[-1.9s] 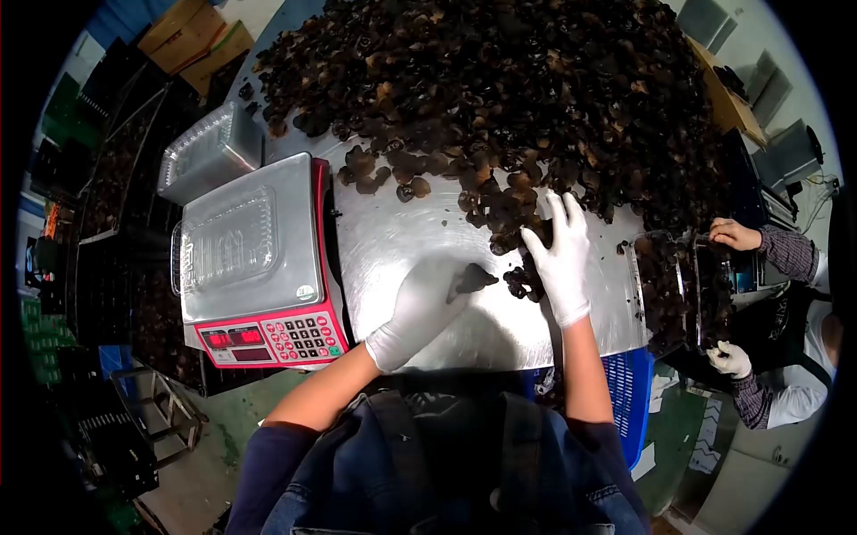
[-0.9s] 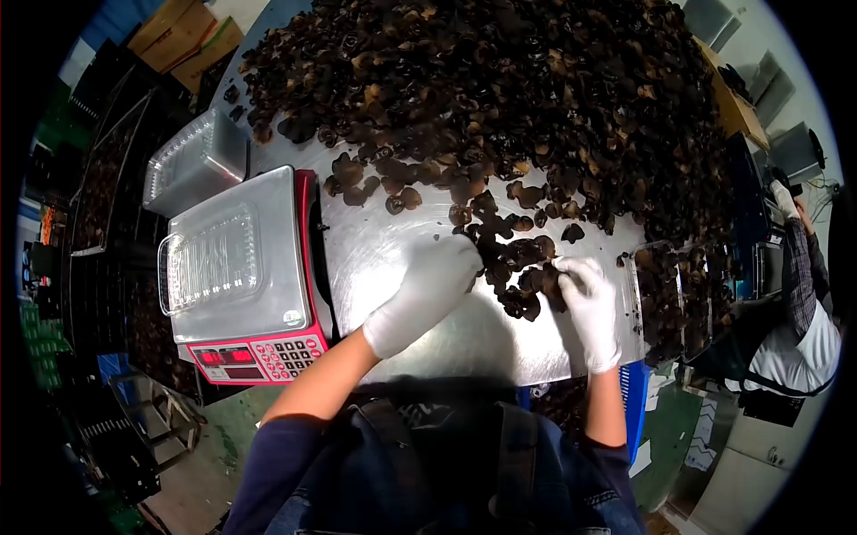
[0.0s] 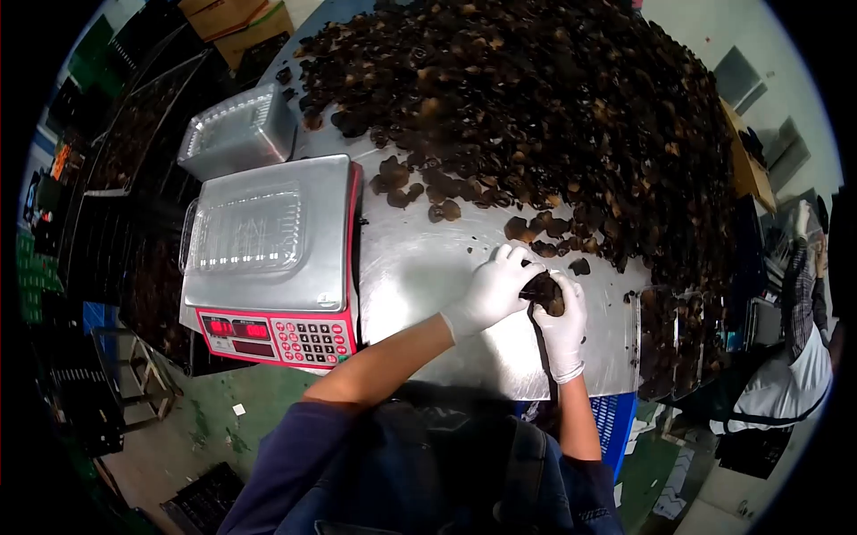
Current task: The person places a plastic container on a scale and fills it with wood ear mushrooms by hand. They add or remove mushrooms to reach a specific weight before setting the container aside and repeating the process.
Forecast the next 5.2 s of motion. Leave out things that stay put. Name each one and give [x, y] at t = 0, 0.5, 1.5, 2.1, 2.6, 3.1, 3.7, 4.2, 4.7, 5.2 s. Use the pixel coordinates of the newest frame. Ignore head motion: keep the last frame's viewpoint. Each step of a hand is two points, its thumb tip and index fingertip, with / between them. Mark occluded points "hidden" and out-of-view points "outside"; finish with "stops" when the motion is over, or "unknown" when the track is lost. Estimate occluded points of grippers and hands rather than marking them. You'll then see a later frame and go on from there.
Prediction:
handful of wood ear mushrooms: [541, 290] [341, 224] [241, 228] stops
left hand: [525, 297]/[542, 268] [324, 244]/[326, 200] [178, 239]/[172, 211] [532, 293]/[542, 277] [533, 236]/[555, 210] [539, 224]/[546, 214] [227, 205]/[229, 188] [161, 205]/[169, 182] [182, 251]/[162, 211] [230, 252]/[192, 184]
right hand: [538, 306]/[551, 275] [357, 245]/[340, 194] [583, 253]/[591, 234] [580, 331]/[585, 328] [544, 262]/[571, 227] [546, 269]/[557, 252] [466, 236]/[470, 235] [414, 258]/[426, 229] [384, 270]/[385, 266] [387, 269]/[383, 255]

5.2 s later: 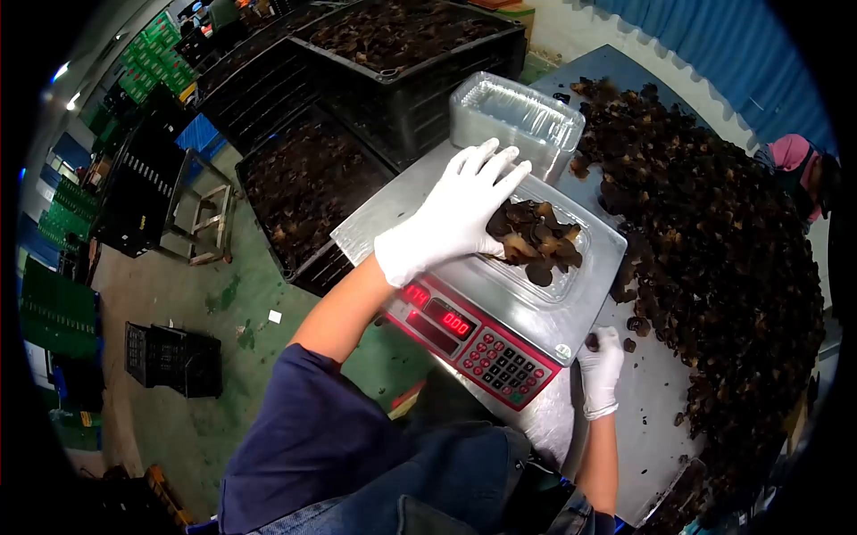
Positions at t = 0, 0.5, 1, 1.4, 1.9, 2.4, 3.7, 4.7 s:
clear plastic container: [525, 242] [525, 242] [525, 242] [525, 242] [525, 242] [525, 242] [549, 257] [685, 512]
handful of wood ear mushrooms: [528, 238] [528, 238] [528, 238] [528, 238] [528, 238] [528, 238] [551, 257] [684, 512]
left hand: [502, 246]/[527, 163] [478, 179]/[471, 134] [484, 184]/[482, 181] [480, 207]/[480, 146] [462, 186]/[457, 145] [493, 228]/[496, 190] [487, 197]/[484, 181] [715, 482]/[719, 470]
right hand: [583, 343]/[589, 331] [563, 278]/[585, 244] [527, 261]/[524, 257] [618, 299]/[620, 288] [637, 356]/[655, 338] [627, 321]/[642, 305] [618, 271]/[641, 261] outside

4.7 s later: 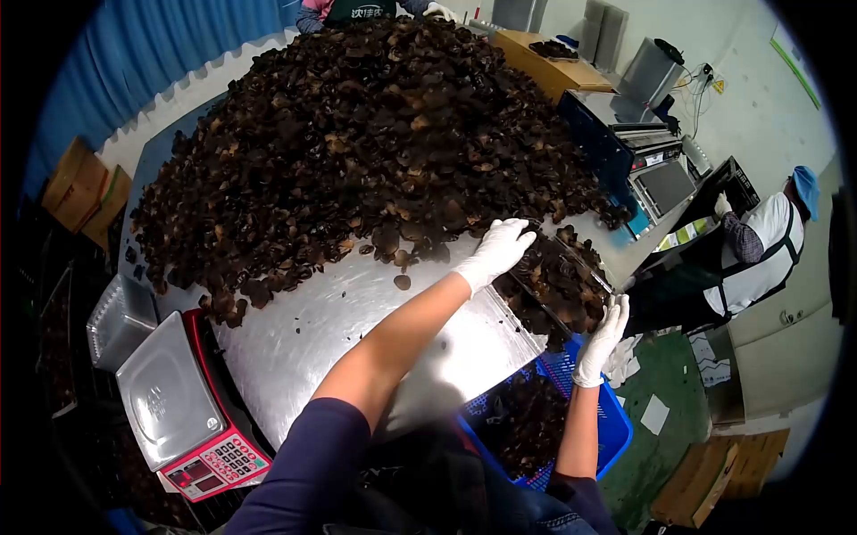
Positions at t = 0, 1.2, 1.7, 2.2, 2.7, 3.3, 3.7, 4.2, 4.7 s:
handful of wood ear mushrooms: hidden hidden hidden hidden hidden hidden hidden [322, 324] [356, 352]
left hand: [533, 235]/[524, 222] [534, 394]/[532, 354] [248, 281]/[204, 282] [318, 254]/[282, 243] [304, 333]/[263, 307] [493, 419]/[481, 375] [333, 341]/[302, 314] [321, 350]/[286, 321] [333, 368]/[312, 333]
right hand: [617, 308]/[623, 293] [600, 337]/[616, 318] [330, 339]/[321, 304] [341, 323]/[353, 269] [385, 313]/[389, 265] [382, 280]/[373, 233] [375, 317]/[377, 276] [339, 342]/[326, 324] [362, 344]/[358, 312]

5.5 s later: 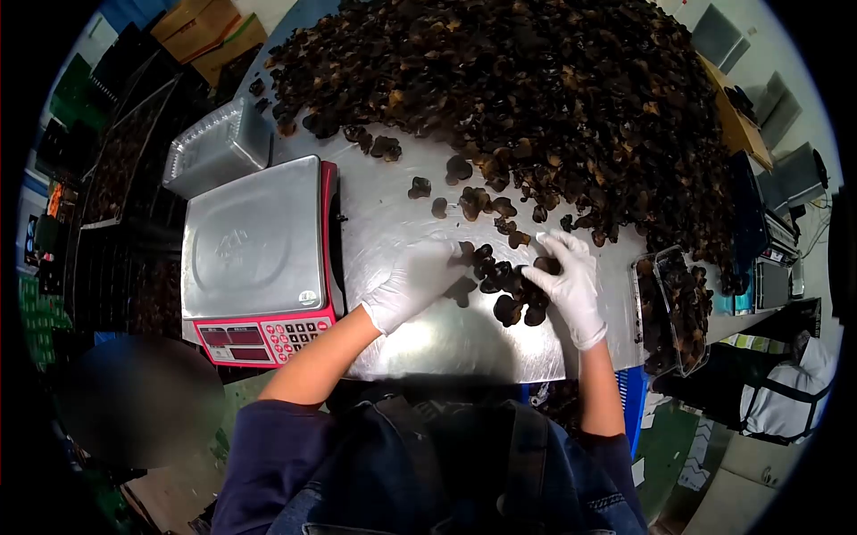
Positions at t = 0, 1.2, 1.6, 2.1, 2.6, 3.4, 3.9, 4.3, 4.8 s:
clear plastic container: hidden hidden hidden [178, 163] [217, 138] [216, 231] [231, 242] stops
handful of wood ear mushrooms: [506, 282] [517, 287] [491, 282] [479, 279] [479, 279] [479, 279] [479, 279] [500, 291] [524, 273]
left hand: [457, 266]/[458, 256] [483, 276]/[486, 250] [465, 307]/[462, 232] [315, 191]/[315, 164] [196, 157]/[202, 154] [192, 219]/[192, 207] [385, 342]/[382, 272] [480, 305]/[503, 253] [504, 271]/[510, 253]
right hand: [527, 271]/[544, 237] [533, 288]/[549, 254] [488, 332]/[511, 258] [492, 319]/[514, 264] [503, 308]/[536, 265] [600, 391]/[604, 377] [493, 336]/[532, 252] [491, 319]/[509, 262] [511, 285]/[523, 253]

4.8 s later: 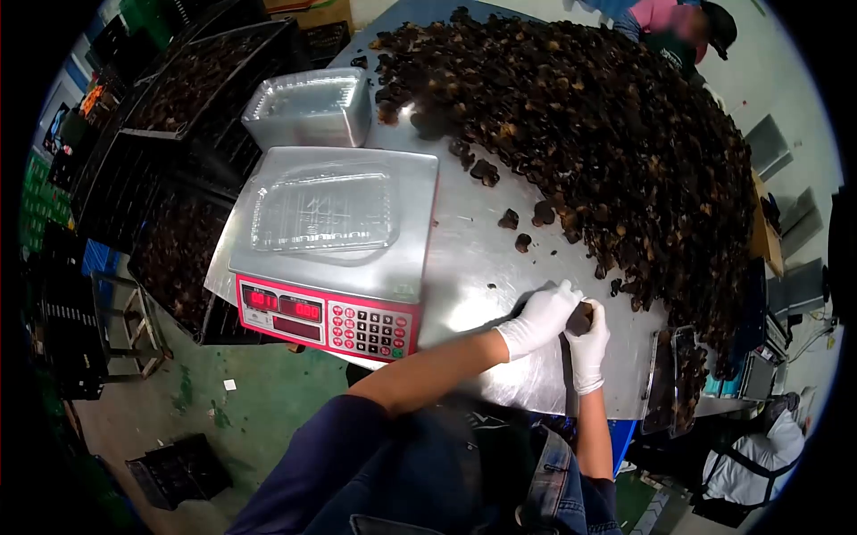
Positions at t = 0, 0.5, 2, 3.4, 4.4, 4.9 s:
handful of wood ear mushrooms: [578, 318] [327, 189] [309, 209] stops
left hand: [564, 313]/[573, 299] [326, 199]/[323, 164] [512, 242]/[514, 236] [478, 289]/[470, 225] [493, 88]/[485, 87] [559, 168]/[548, 172]
right hand: [564, 326]/[583, 301] [322, 201]/[326, 168] [551, 262]/[553, 238] [602, 410]/[629, 404] [620, 368]/[639, 358] [599, 384]/[622, 378]

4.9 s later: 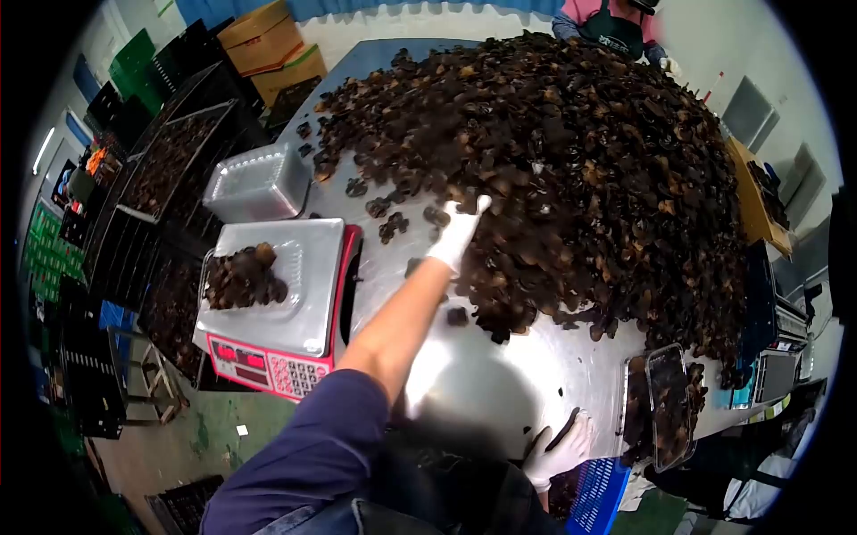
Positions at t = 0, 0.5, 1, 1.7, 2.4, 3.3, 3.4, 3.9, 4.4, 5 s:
small cluster of wood ear mushrooms: hidden hidden hidden hidden [494, 334] [442, 354] [449, 353] stops
left hand: [486, 200]/[479, 206] [500, 257]/[479, 211] [425, 409]/[429, 383] [449, 363]/[452, 331] [428, 327]/[428, 297] [411, 370]/[409, 333] [410, 340]/[407, 305] [417, 344]/[411, 327] [436, 329]/[436, 314] [413, 356]/[408, 328]
right hand: [551, 426]/[582, 416] [516, 323]/[568, 293] [563, 376]/[566, 369] [535, 475]/[543, 458] [515, 342]/[526, 332] [454, 376]/[449, 357] [483, 367]/[481, 352] [522, 326]/[523, 321] [564, 441]/[571, 437] [558, 443]/[566, 442]

